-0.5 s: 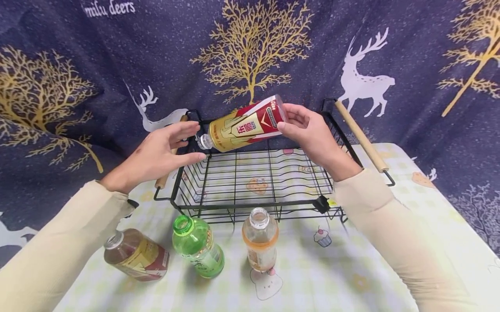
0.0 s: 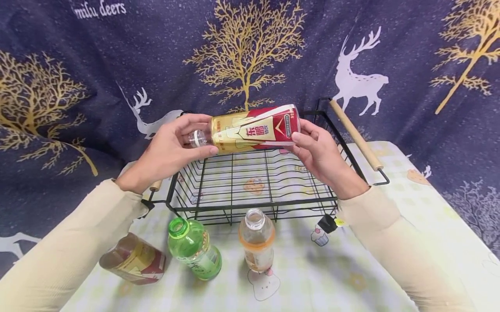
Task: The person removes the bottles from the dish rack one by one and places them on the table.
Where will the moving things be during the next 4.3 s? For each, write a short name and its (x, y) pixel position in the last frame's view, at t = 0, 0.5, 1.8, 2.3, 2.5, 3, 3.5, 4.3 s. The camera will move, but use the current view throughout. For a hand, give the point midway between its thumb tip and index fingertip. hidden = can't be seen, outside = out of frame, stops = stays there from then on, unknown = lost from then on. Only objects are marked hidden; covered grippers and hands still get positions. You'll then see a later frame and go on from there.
clear plastic bottle with red and gold label: (248, 130) (258, 139) (286, 154) (330, 190) (342, 204) (349, 230) (347, 247) (342, 247)
left hand: (213, 134) (223, 128) (279, 126) (329, 169) (344, 185) (360, 219) (357, 244) (346, 248)
right hand: (287, 126) (294, 148) (357, 138) stops

